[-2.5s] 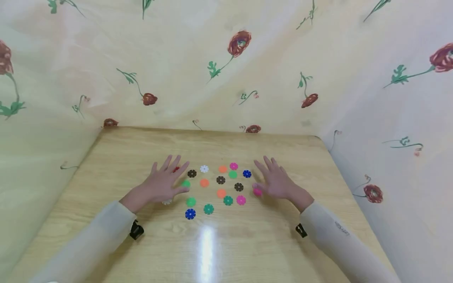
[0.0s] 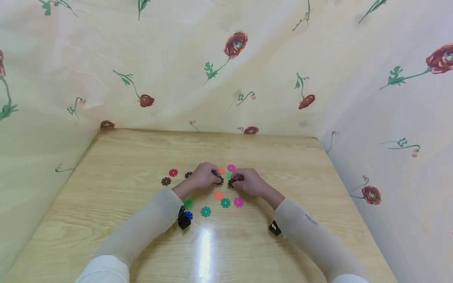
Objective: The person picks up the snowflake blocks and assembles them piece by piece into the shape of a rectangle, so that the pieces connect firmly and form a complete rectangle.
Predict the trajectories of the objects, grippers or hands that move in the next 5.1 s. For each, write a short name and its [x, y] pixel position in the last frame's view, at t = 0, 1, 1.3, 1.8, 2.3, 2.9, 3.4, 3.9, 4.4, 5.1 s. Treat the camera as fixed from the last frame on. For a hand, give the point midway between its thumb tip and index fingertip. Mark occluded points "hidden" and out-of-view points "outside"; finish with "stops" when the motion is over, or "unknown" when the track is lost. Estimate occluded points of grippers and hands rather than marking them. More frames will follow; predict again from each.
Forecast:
brown snowflake block: [231, 183] [227, 177] [226, 177] [226, 176] [226, 175] [227, 176] [230, 176] [225, 178] [220, 178] [219, 178]
right hand: [239, 183] [235, 178] [234, 179] [235, 178] [234, 176] [235, 177] [237, 174] [230, 177] [234, 186] [232, 199]

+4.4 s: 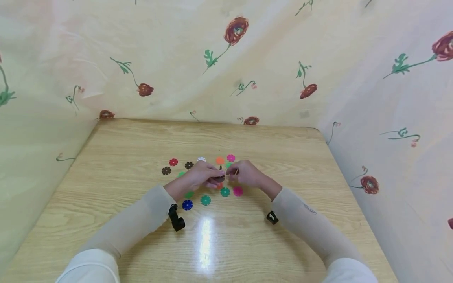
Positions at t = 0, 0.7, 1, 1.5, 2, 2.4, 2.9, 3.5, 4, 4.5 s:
teal snowflake block: [225, 192] [225, 192] [228, 166] [222, 163] [220, 164] stops
left hand: [231, 175] [229, 175] [231, 176] [231, 178] [230, 175] [229, 175] [228, 173] [228, 174] [225, 165] [224, 167]
right hand: [234, 177] [232, 190] [234, 165] [229, 161] [228, 162] [227, 162] [227, 163] [226, 164] [226, 163] [236, 160]

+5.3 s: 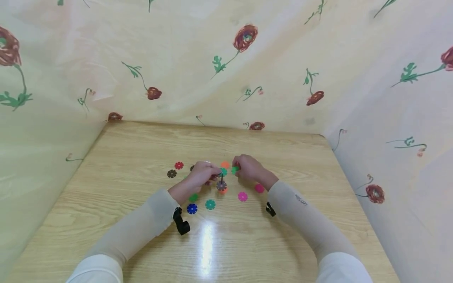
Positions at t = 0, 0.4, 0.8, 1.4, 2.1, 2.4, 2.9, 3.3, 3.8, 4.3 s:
brown snowflake block: [222, 186] [221, 187] [222, 187] [222, 190] [221, 192] [222, 194] [220, 195] [219, 195] [223, 192] [220, 199]
brown snowflake block: [222, 178] [223, 180] [223, 181] [224, 184] [223, 186] [224, 187] [222, 188] [221, 189] [225, 186] [222, 192]
teal snowflake block: [224, 172] [225, 174] [226, 175] [227, 178] [226, 180] [228, 180] [225, 182] [226, 183] [229, 180] [223, 185]
light green snowflake block: [234, 170] [232, 167] [229, 169] [228, 171] [228, 173] [228, 174] [227, 176] [226, 176] [229, 174] [225, 175]
left hand: [229, 172] [231, 173] [232, 174] [232, 178] [230, 179] [231, 180] [230, 181] [227, 182] [233, 181] [235, 181]
right hand: [242, 171] [240, 167] [236, 168] [235, 169] [235, 171] [236, 172] [236, 173] [235, 174] [236, 173] [231, 173]

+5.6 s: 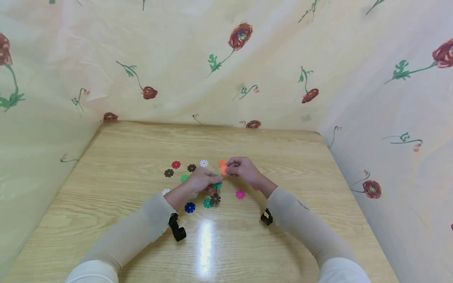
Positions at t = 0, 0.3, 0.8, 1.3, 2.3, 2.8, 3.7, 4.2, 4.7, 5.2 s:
blue snowflake block: hidden hidden hidden hidden hidden hidden [247, 168] [246, 168] [228, 164] [229, 166]
right hand: [232, 169] [232, 167] [230, 165] [230, 165] [230, 166] [231, 170] [252, 162] [252, 169] [236, 163] [235, 166]

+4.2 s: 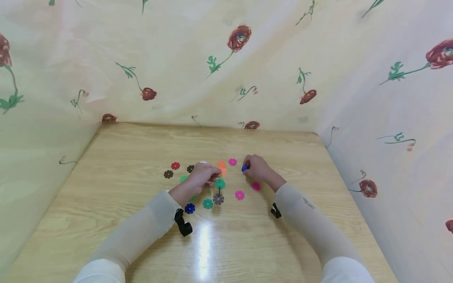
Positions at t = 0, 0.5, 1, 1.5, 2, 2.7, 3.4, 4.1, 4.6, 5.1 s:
brown snowflake block: [219, 198] [218, 200] [217, 200] [216, 203] [216, 205] [223, 211] [223, 208] [223, 211] stops
brown snowflake block: [219, 191] [219, 193] [218, 193] [218, 196] [217, 197] [223, 204] [223, 200] [223, 202] stops
teal snowflake block: [220, 184] [220, 185] [221, 185] [221, 188] [220, 190] [224, 196] [222, 192] [224, 195] stops
light green snowflake block: [221, 178] [222, 179] [223, 180] [223, 183] [222, 184] [224, 189] [222, 185] [224, 188] stops
orange snowflake block: [223, 171] [224, 172] [225, 173] [226, 176] [225, 178] [226, 182] [223, 179] [225, 181] stops
blue snowflake block: [245, 168] [227, 164] [228, 166] [227, 169] [226, 171] [224, 175] [222, 171] [225, 174] stops
pink snowflake block: [239, 195] [239, 195] [239, 195] [239, 195] [239, 195] [239, 195] [239, 195] [234, 170] [228, 167] [227, 168]
left hand: [229, 173] [231, 173] [232, 174] [232, 176] [231, 178] [232, 183] [230, 179] [232, 181] stops
right hand: [251, 170] [235, 164] [235, 166] [233, 169] [231, 170] [231, 172] [242, 187] [241, 168] [236, 164] [235, 165]

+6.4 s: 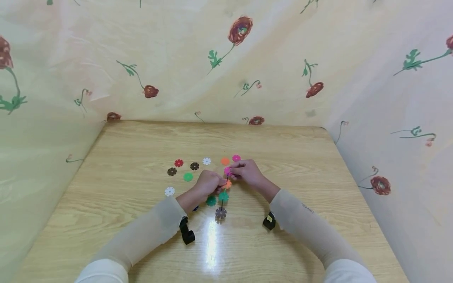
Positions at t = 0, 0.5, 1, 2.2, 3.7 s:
left hand: [234, 185] [236, 186] [233, 174] [235, 172] [232, 170]
right hand: [236, 170] [237, 169] [236, 168] [236, 168] [256, 174]

